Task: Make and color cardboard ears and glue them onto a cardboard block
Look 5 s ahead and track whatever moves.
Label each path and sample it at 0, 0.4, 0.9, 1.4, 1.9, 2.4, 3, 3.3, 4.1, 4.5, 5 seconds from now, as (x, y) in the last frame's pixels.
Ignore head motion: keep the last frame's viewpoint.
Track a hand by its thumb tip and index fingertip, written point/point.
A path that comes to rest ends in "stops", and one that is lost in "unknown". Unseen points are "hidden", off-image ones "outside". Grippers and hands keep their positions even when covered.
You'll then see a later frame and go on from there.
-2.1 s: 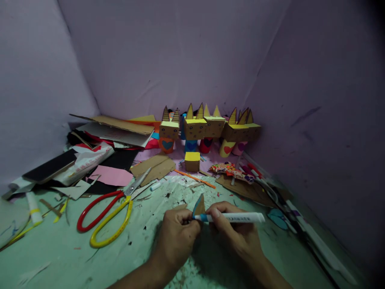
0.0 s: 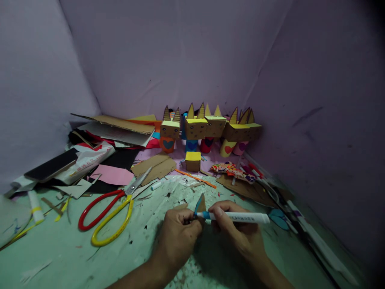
white marker with blue tip: (233, 217) (231, 218) (231, 209) (245, 201) (245, 205) (242, 205) (242, 205) (244, 206) (239, 208) (243, 207) (235, 211)
right hand: (213, 207)/(210, 220) (212, 209)/(210, 222) (210, 205)/(212, 193) (226, 192)/(218, 188) (226, 196)/(220, 199) (223, 196)/(218, 202) (222, 196)/(218, 206) (225, 197)/(219, 203) (220, 199)/(217, 213) (222, 198)/(219, 207) (216, 203)/(216, 219)

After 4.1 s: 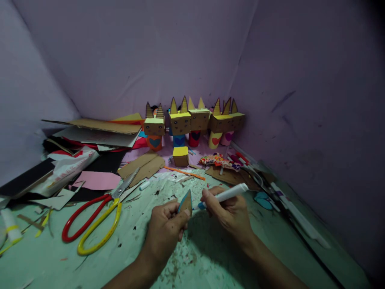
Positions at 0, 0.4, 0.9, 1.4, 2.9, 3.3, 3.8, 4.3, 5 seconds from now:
right hand: (204, 191)/(202, 204) (206, 190)/(204, 199) (200, 196)/(202, 211) (201, 195)/(202, 209) (201, 196)/(203, 211) (202, 193)/(202, 205) (205, 190)/(204, 199) (208, 187)/(205, 194) (205, 191)/(204, 204)

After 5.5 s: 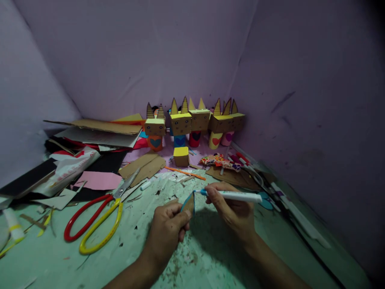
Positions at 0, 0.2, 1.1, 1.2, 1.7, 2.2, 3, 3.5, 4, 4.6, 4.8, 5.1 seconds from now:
white marker with blue tip: (230, 195) (231, 196) (226, 198) (224, 200) (227, 200) (218, 206) (231, 186) (226, 194) (224, 196) (220, 200) (217, 202) (223, 201)
left hand: (191, 210)/(188, 227) (191, 210)/(188, 227) (192, 210)/(187, 228) (193, 209)/(188, 228) (193, 207)/(187, 226) (192, 207)/(188, 221) (191, 205)/(186, 216) (192, 207)/(188, 219) (193, 208)/(189, 219) (192, 206)/(188, 216) stops
right hand: (208, 189)/(206, 194) (208, 190)/(206, 193) (205, 193)/(202, 198) (204, 195)/(201, 200) (204, 195)/(201, 201) (197, 204)/(194, 209) (218, 177)/(211, 187) (207, 188)/(203, 192) (205, 191)/(203, 199) (201, 196)/(201, 208) (199, 200)/(199, 211) (203, 196)/(202, 207)

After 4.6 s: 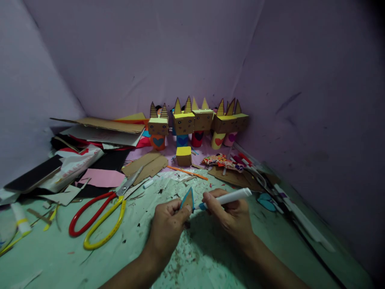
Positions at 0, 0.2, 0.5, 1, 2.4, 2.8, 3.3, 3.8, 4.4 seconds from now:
white marker with blue tip: (223, 200) (219, 202) (226, 201) (229, 187) (240, 186) (239, 180) (215, 193) (211, 197) (205, 204)
cardboard ear with blue outline: (188, 201) (188, 200) (188, 200) (189, 201) (201, 212) (201, 212) (201, 212) (198, 216) (194, 222)
plain brown cardboard ear: hidden hidden hidden hidden (173, 207) (179, 191) (174, 199) stops
left hand: (194, 205)/(190, 215) (194, 203)/(190, 215) (194, 204)/(190, 215) (195, 205)/(188, 219) (173, 214)/(170, 214) (183, 203)/(180, 198) (171, 197)/(172, 185) (183, 209)/(185, 203) (193, 234)/(191, 232)
right hand: (204, 196)/(204, 207) (201, 199)/(202, 210) (206, 195)/(205, 206) (212, 182)/(209, 177) (222, 179)/(223, 171) (223, 175)/(214, 175) (211, 201)/(203, 184) unknown

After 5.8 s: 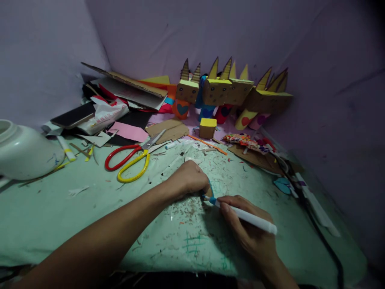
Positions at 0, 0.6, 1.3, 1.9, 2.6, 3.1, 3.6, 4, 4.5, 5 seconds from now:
white marker with blue tip: (241, 214) (240, 215) (239, 216) (273, 205) (244, 153) (242, 156) (233, 163) (226, 167) (241, 158) (245, 155)
plain brown cardboard ear: (195, 159) (195, 159) (195, 159) (195, 159) (195, 157) (214, 162) (210, 171) (212, 160) (210, 167) (218, 167)
left hand: (206, 192)/(205, 189) (205, 191)/(205, 189) (205, 191)/(204, 189) (198, 165)/(198, 161) (187, 160)/(190, 163) (201, 171)/(217, 163) (197, 166)/(204, 165) (210, 168)/(210, 177) (217, 159)/(214, 170) (217, 165)/(212, 175)
right hand: (222, 207)/(216, 204) (221, 208)/(216, 209) (220, 208)/(216, 211) (260, 190)/(249, 183) (230, 147)/(229, 141) (221, 156)/(224, 148) unknown

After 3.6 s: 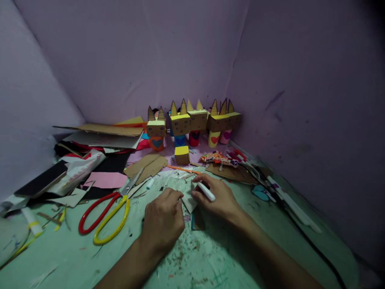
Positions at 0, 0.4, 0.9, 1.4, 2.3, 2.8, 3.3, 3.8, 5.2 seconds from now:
white marker with blue tip: (206, 190) (203, 195) (208, 186) (212, 182) (235, 191) (215, 206) (214, 206) (218, 202) (224, 195)
plain brown cardboard ear: (189, 204) (188, 192) (184, 202) (191, 200) stops
left hand: (176, 201)/(183, 198) (188, 201)/(191, 210) (189, 193)/(191, 202) (191, 198)/(190, 209) (192, 204)/(189, 213) (190, 209)/(189, 217) (190, 210)/(188, 217) (194, 205)/(191, 217) (192, 207)/(188, 216)

